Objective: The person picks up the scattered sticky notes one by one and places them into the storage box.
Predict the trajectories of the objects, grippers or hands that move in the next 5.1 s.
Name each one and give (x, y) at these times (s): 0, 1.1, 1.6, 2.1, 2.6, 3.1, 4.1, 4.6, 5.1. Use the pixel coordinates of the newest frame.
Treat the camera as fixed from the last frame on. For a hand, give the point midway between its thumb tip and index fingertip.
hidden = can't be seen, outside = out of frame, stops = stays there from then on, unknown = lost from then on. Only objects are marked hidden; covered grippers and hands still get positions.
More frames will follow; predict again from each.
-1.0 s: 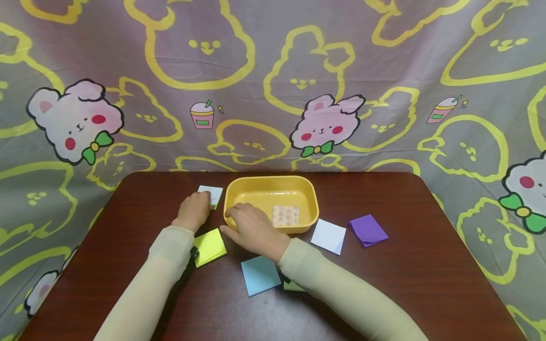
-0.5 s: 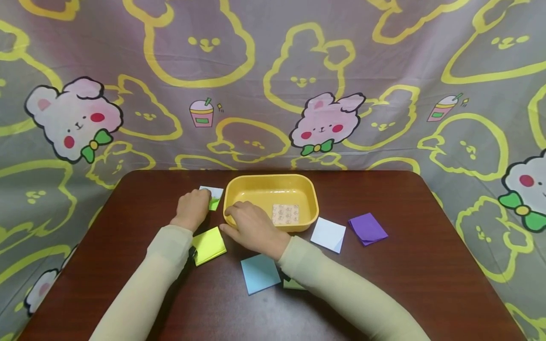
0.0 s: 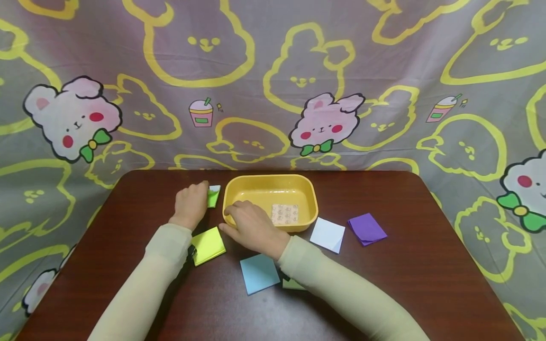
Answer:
green sticky note pad with white top: (211, 195) (205, 188) (204, 187) (204, 187) (202, 186) (202, 184) (204, 180) (207, 180) (211, 180)
left hand: (203, 193) (194, 186) (193, 184) (194, 183) (193, 181) (193, 179) (194, 175) (199, 175) (203, 175)
right hand: (222, 221) (222, 221) (218, 219) (217, 216) (215, 212) (215, 212) (214, 211) (218, 210) (222, 209)

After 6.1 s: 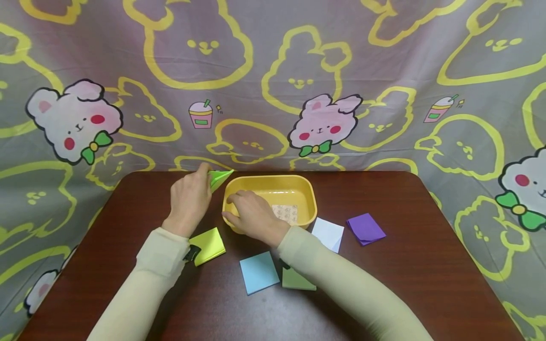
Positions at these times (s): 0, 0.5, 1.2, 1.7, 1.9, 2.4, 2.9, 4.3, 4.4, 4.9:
green sticky note pad with white top: (218, 179) (221, 179) (233, 181) (238, 183) (239, 185) (244, 191) (249, 199) (253, 211) stops
left hand: (209, 174) (213, 173) (226, 176) (230, 179) (230, 182) (234, 187) (240, 196) (250, 209) stops
right hand: (225, 209) (227, 208) (239, 207) (244, 206) (246, 206) (249, 205) (253, 206) (258, 209) stops

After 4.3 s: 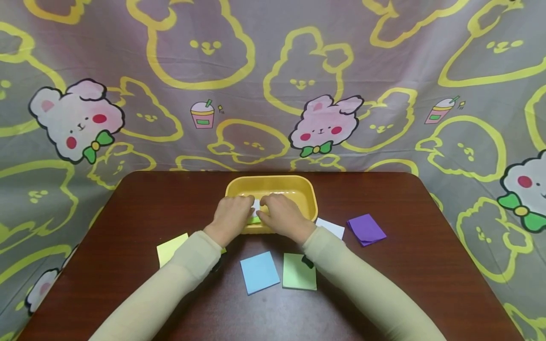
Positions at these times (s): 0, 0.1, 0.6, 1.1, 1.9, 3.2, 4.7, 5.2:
left hand: (251, 209) (251, 209) (251, 210) (252, 208) (256, 207) (269, 210) (288, 215) (293, 217)
right hand: (259, 209) (259, 209) (261, 209) (262, 208) (261, 206) (278, 202) (299, 205) (310, 207)

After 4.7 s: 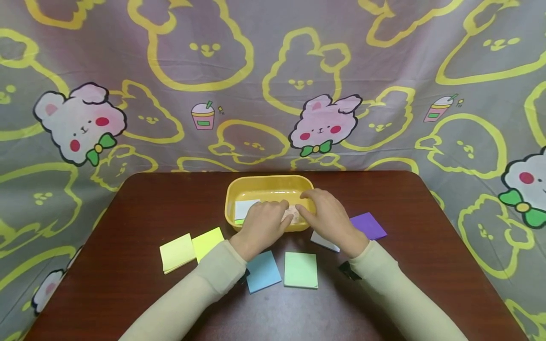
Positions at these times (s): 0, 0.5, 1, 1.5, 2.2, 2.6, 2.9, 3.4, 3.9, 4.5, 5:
purple sticky note pad: (368, 226) (368, 226) (368, 226) (368, 226) (368, 226) (368, 226) (368, 226) (368, 226) (368, 226) (368, 226) (356, 224)
left hand: (288, 214) (293, 216) (296, 218) (301, 221) (310, 225) (313, 227) (315, 228) (322, 231) (329, 237) (331, 245) (333, 248)
right hand: (299, 204) (310, 205) (314, 207) (323, 212) (335, 216) (344, 219) (347, 220) (355, 222) (358, 226) stops

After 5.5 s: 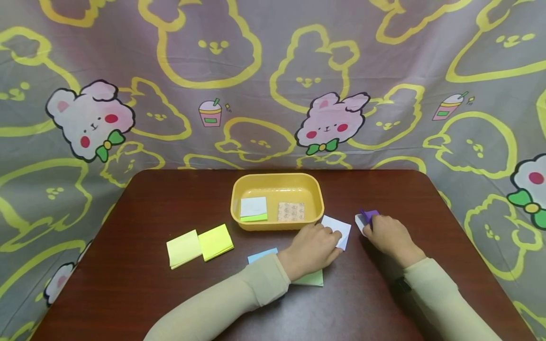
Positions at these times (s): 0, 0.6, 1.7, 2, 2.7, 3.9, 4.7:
left hand: (338, 247) (340, 246) (342, 245) (341, 244) (343, 236) (344, 231) (343, 229)
right hand: (373, 229) (378, 228) (384, 226) (385, 225) (385, 224) (380, 224) (376, 223)

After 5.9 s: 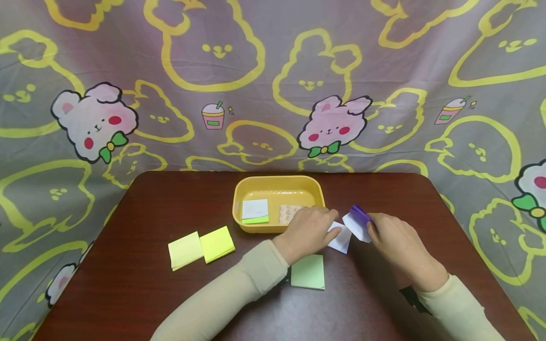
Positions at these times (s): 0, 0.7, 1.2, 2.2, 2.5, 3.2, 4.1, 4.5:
purple sticky note pad: (357, 223) (349, 220) (342, 218) (331, 212) (325, 210) (313, 204) (299, 201) (293, 202)
left hand: (337, 226) (331, 223) (325, 223) (315, 215) (309, 213) (297, 207) (287, 202) (283, 201)
right hand: (369, 226) (359, 221) (353, 217) (340, 209) (334, 207) (321, 201) (308, 203) (303, 204)

